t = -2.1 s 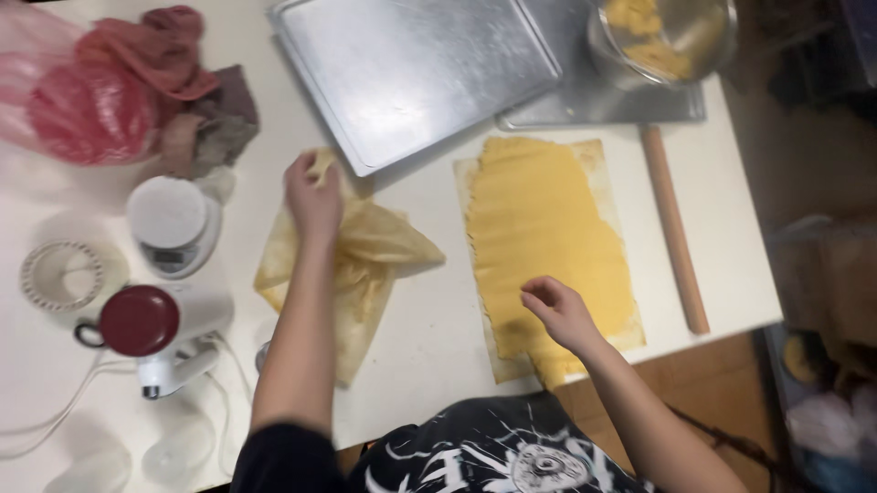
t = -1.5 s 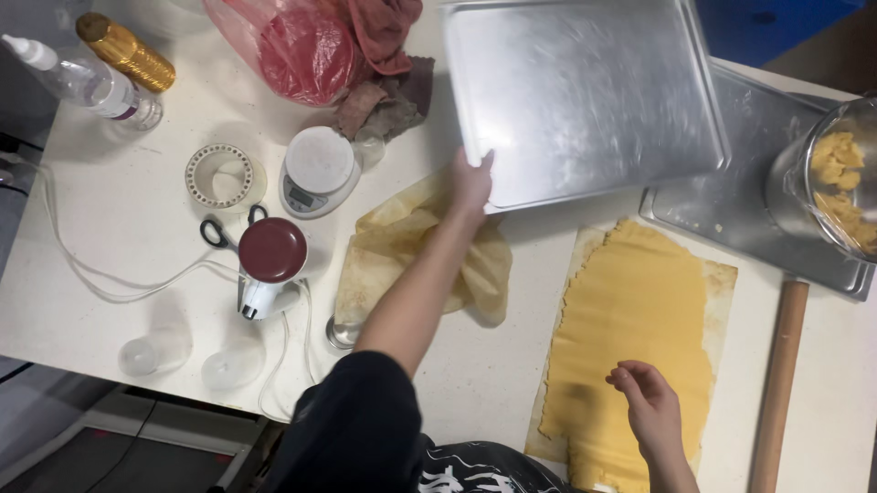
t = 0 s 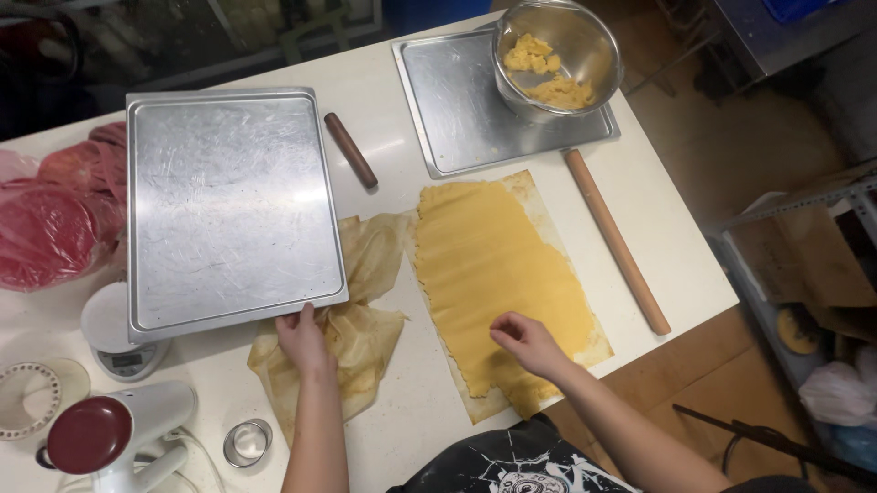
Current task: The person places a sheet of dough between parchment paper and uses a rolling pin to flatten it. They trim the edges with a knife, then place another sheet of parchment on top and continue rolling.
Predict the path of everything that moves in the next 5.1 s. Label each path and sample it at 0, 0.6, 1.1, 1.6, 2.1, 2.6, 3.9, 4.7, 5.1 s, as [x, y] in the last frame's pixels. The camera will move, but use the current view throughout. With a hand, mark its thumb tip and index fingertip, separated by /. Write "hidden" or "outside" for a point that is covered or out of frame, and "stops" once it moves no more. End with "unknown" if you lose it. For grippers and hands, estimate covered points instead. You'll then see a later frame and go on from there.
large metal baking tray: [230, 210] [189, 232] [189, 232] [189, 232] hidden hidden hidden hidden hidden
black-handled knife: hidden hidden hidden hidden hidden hidden [503, 310] [486, 348] [488, 350]
left hand: [308, 302]/[291, 297] [345, 374]/[312, 374] [445, 338]/[421, 334] [478, 372]/[457, 382] [562, 370]/[543, 378] [486, 347]/[460, 365] [489, 366]/[460, 385] [482, 371]/[455, 396] [483, 371]/[457, 396]
right hand: [494, 332]/[494, 330] [600, 310]/[598, 318] [586, 173]/[584, 199] outside outside unknown

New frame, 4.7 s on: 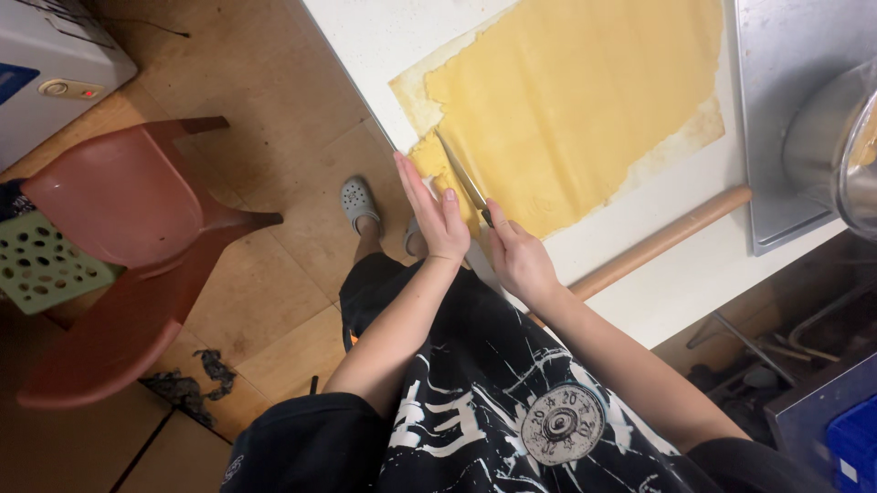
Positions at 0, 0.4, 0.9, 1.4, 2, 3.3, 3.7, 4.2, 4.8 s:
black-handled knife: [469, 186] [467, 188] [501, 211] [499, 215] [497, 222] [589, 134] [613, 142] [609, 118] [686, 40]
small round dough scrap: hidden hidden hidden hidden [432, 143] outside stops
elongated dough scrap: hidden hidden hidden hidden [452, 194] [497, 95] stops
right hand: [490, 235]/[491, 199] [491, 237]/[490, 202] [523, 260]/[521, 225] [511, 262]/[514, 225] [497, 259]/[500, 223] [564, 195]/[578, 162] [572, 195]/[595, 171] [564, 174]/[597, 159] [576, 170]/[612, 169]

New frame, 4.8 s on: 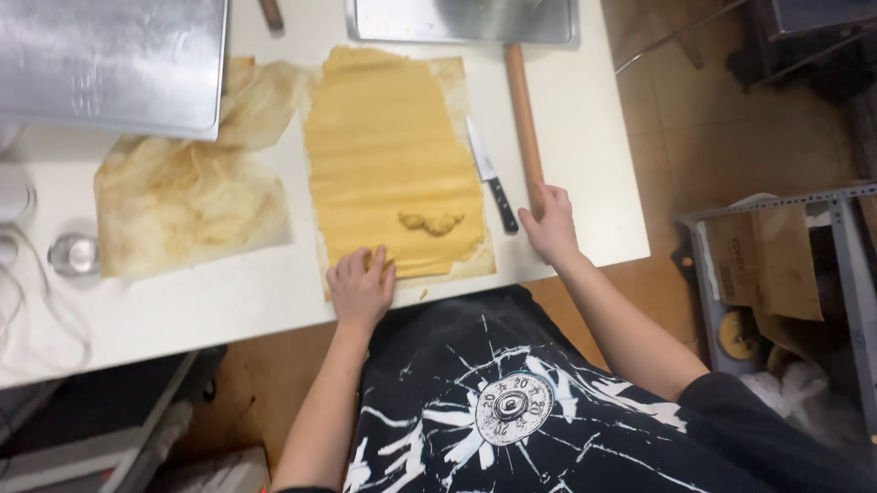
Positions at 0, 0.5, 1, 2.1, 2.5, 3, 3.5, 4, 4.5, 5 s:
steel mixing bowl with dough: [604, 25] [604, 25] outside [555, 90] [548, 94] [533, 101] [596, 103] stops
clear plastic wrap: [666, 141] [666, 141] outside [564, 81] [555, 88] [558, 72] [613, 91] stops
small round dough scrap: [295, 271] [295, 271] [295, 271] [295, 271] [295, 271] [295, 271] [295, 271] [299, 264] [288, 240] [509, 95]
elongated dough scrap: [432, 222] [432, 222] [432, 222] [432, 222] [432, 222] [432, 222] [397, 225] [361, 229] [359, 221] [522, 148]
left hand: [391, 269]/[382, 250] [393, 127]/[384, 111] outside [478, 171]/[485, 166] [475, 180]/[473, 172] [525, 114]/[522, 109] [452, 138]/[448, 122] [322, 273]/[282, 239] [305, 248]/[289, 229] [503, 124]/[487, 88]
right hand: [523, 212]/[537, 181] [549, 50]/[538, 57] outside [587, 168]/[569, 171] [588, 170]/[578, 178] [589, 173]/[585, 173] [596, 194]/[599, 191] [387, 248]/[380, 218] [365, 218]/[360, 196] [531, 138]/[535, 118]

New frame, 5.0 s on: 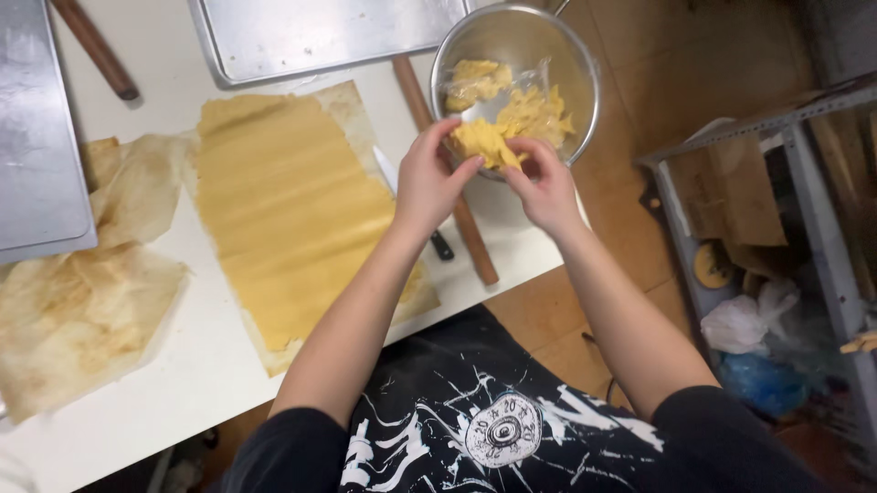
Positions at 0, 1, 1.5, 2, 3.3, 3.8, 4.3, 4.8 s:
crumpled stained parchment sheet: [134, 185] [134, 185] [134, 185] [134, 185] [82, 165] [91, 95] stops
black-handled knife: [397, 189] [397, 189] [397, 189] [397, 189] [445, 150] [320, 67] outside [328, 61]
left hand: [470, 170]/[446, 130] [342, 362]/[335, 350] [364, 370]/[354, 340] [375, 310]/[359, 275] [145, 144]/[127, 126] [187, 51]/[187, 41] stops
right hand: [503, 173]/[504, 148] [390, 366]/[386, 362] [474, 275]/[475, 272] [580, 144]/[583, 132] [445, 181]/[458, 180] [341, 65]/[344, 56] outside [344, 48]/[365, 57]

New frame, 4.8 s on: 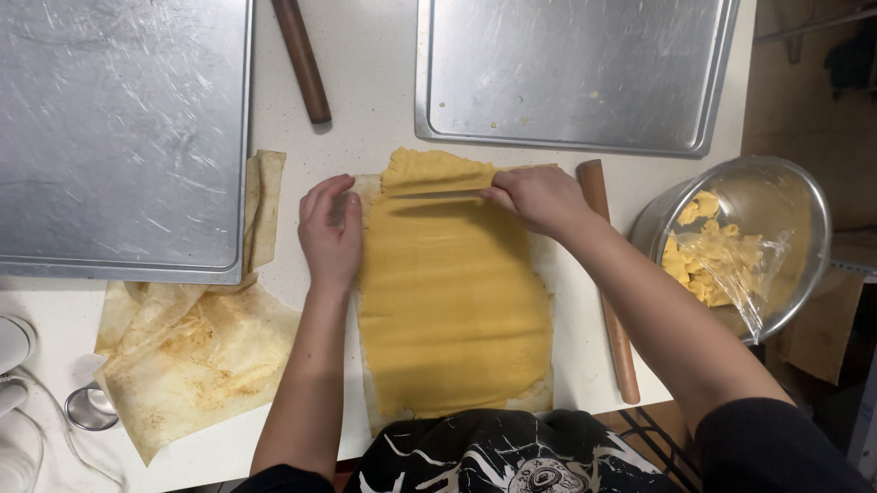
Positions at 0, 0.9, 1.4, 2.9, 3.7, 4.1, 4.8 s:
black-handled knife: [463, 193] [463, 190] [481, 196] [617, 301] [615, 329] [611, 328] [595, 353]
long dough strip: [436, 171] [436, 171] [431, 182] [421, 160] [538, 262] [464, 309] [464, 309]
left hand: [351, 198]/[351, 184] [353, 196]/[353, 182] [376, 202]/[372, 182] [412, 177]/[402, 145] [535, 261]/[524, 241] [364, 187]/[343, 180] [366, 185]/[352, 181]
right hand: [489, 194]/[502, 196] [484, 194]/[503, 194] [502, 197]/[524, 198] [632, 310]/[637, 318] [636, 332]/[638, 339] [650, 330]/[651, 327] [625, 342]/[627, 331]

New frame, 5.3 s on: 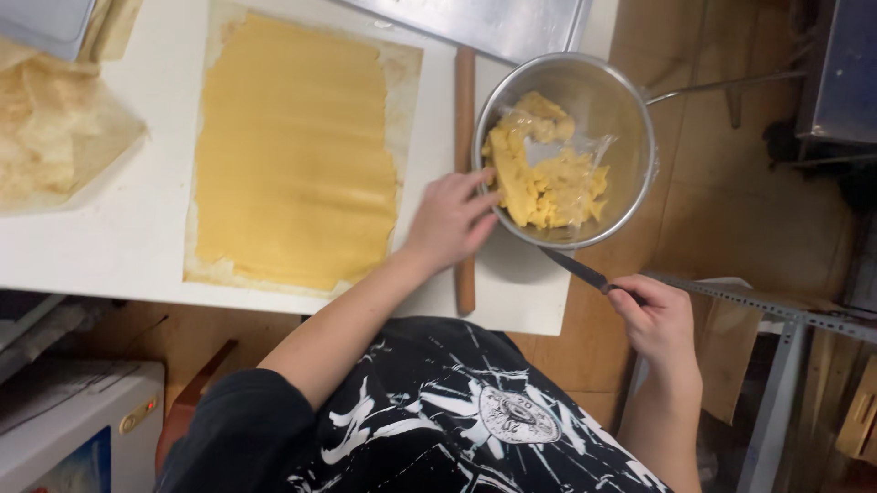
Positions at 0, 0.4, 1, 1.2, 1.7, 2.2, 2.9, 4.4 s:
stained parchment sheet: [58, 134] [58, 134] [58, 134] [58, 134] [58, 134] [111, 92] outside [334, 61]
black-handled knife: [586, 274] [541, 273] [526, 244] [527, 241] [543, 232] stops
left hand: [482, 219]/[485, 193] [389, 217]/[365, 175] [386, 221]/[358, 182] [382, 221]/[353, 183] [377, 220]/[359, 179] [229, 185]/[211, 145] outside [309, 6]/outside
right hand: [610, 293]/[611, 289] [554, 282]/[548, 291] [526, 274]/[542, 256] [529, 267]/[542, 250] [461, 240]/[468, 217] [430, 207]/[454, 168] [215, 173]/[275, 34] [440, 176]/[439, 186]

